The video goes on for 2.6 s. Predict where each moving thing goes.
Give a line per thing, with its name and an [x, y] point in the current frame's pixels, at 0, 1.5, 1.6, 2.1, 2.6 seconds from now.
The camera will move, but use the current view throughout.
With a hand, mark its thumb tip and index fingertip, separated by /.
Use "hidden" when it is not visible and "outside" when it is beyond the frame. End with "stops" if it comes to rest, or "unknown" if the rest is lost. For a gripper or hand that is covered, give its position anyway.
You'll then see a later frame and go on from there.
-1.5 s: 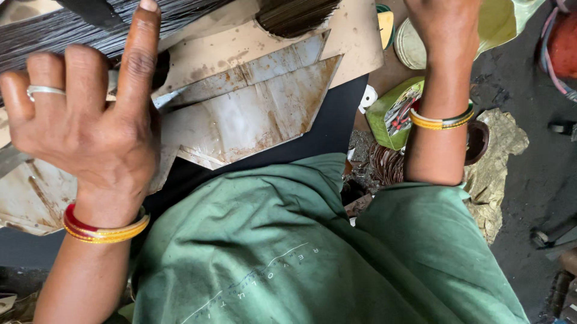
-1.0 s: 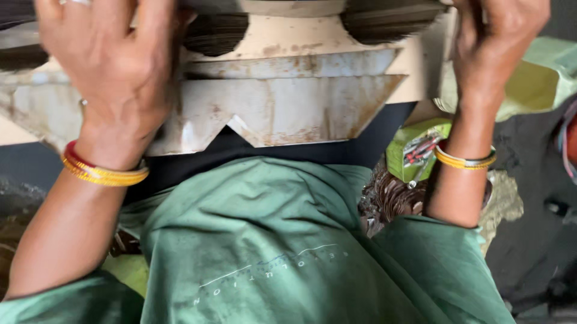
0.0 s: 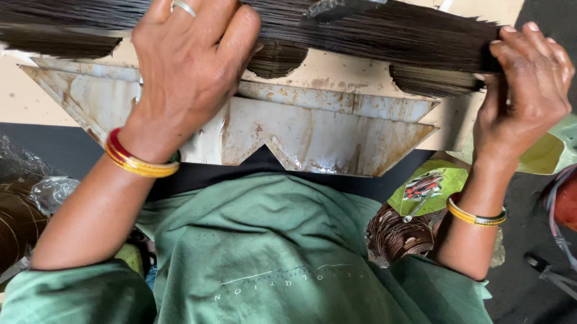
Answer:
V-notched steel sheet: [263, 121] [263, 121] [263, 121] [279, 110] [280, 120]
left hand: [230, 40]/[231, 35] [226, 118]/[228, 56] [247, 151]/[251, 83] [256, 152]/[252, 90] [247, 152]/[254, 106]
right hand: [493, 83]/[495, 61] [376, 70]/[358, 45] [348, 99]/[350, 63] [294, 152]/[312, 100] [295, 156]/[329, 112]

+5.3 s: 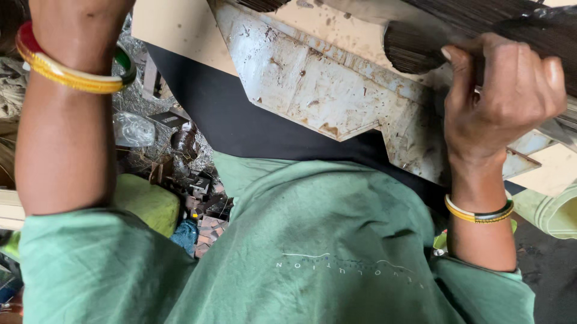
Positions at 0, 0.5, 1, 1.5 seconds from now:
V-notched steel sheet: [424, 31] [422, 30] [378, 47] outside
right hand: [458, 68]/[477, 63] [455, 65]/[472, 63] [457, 93]/[480, 97] [331, 19]/[348, 37]

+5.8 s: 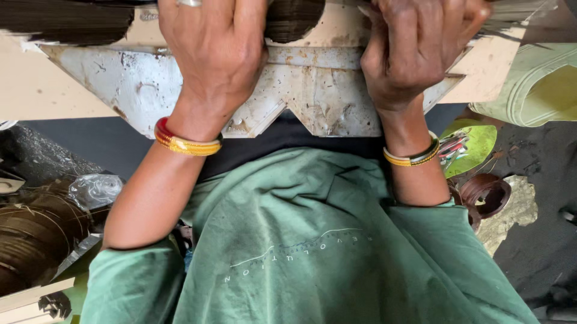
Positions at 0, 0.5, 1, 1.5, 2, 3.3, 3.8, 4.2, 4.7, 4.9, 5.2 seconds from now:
knife with black taped handle: hidden hidden hidden [458, 51] [419, 21] outside outside outside stops
right hand: [386, 9]/[387, 0] [373, 16]/[392, 10] [540, 5]/[559, 6] [417, 70]/[429, 70] [380, 57]/[374, 54] outside [397, 18]/outside [401, 19]/outside [409, 20]/outside [402, 16]/outside [379, 53]/outside

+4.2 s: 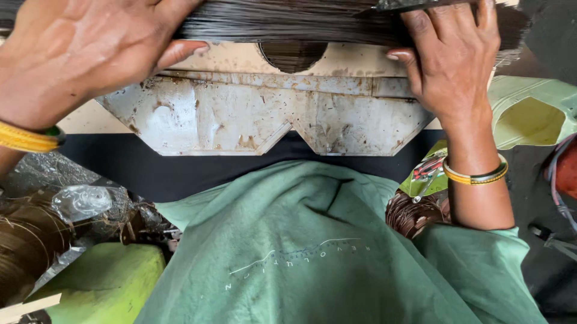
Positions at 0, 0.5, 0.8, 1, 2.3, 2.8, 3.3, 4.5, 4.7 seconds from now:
long thin steel strip: hidden hidden hidden hidden [312, 120] [354, 102] [352, 86] [318, 90] [317, 121]
left hand: [191, 46]/outside [227, 43]/outside [220, 42]/outside unknown
right hand: [396, 59]/[414, 20] [402, 59]/[400, 28] [395, 54]/[399, 18] [377, 86]/[397, 40] [331, 136]/[341, 119] [510, 113]/[506, 110] [523, 94]/[524, 92] [402, 77]/[458, 61] [431, 100]/[469, 77]

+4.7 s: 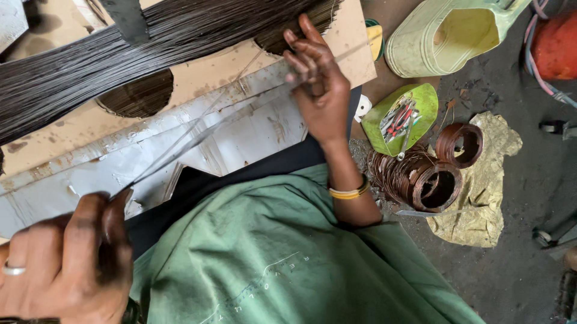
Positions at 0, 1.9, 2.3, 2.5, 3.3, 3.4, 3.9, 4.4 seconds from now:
knife with black taped handle: [126, 18] [126, 18] [126, 18] [126, 18] [126, 18] [126, 18] [150, 17] [219, 90]
long thin steel strip: [185, 146] [203, 101] [185, 58] [170, 59] [129, 71] [125, 72] [90, 79] outside
left hand: [105, 220]/[97, 211] [136, 100]/[136, 79] [101, 99]/[102, 88] [80, 107]/[82, 101] [70, 115]/[65, 113] [58, 111]/[56, 104] [61, 94]/[56, 75] [68, 104]/[68, 86]

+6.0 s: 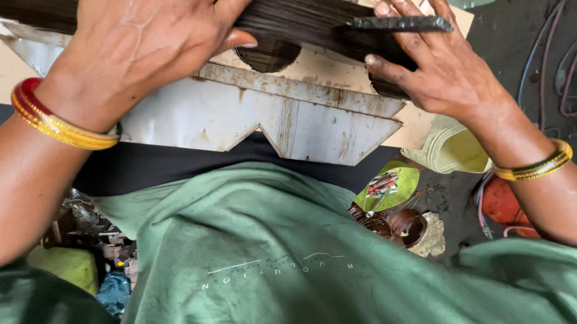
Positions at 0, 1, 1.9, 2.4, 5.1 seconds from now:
V-notched steel sheet: [261, 108] [261, 108] [263, 106] [270, 142] [245, 47]
right hand: [392, 71]/[366, 59] [358, 67]/[326, 48] [276, 136]/[293, 94] [294, 139]/[312, 137] [274, 62]/[302, 73]

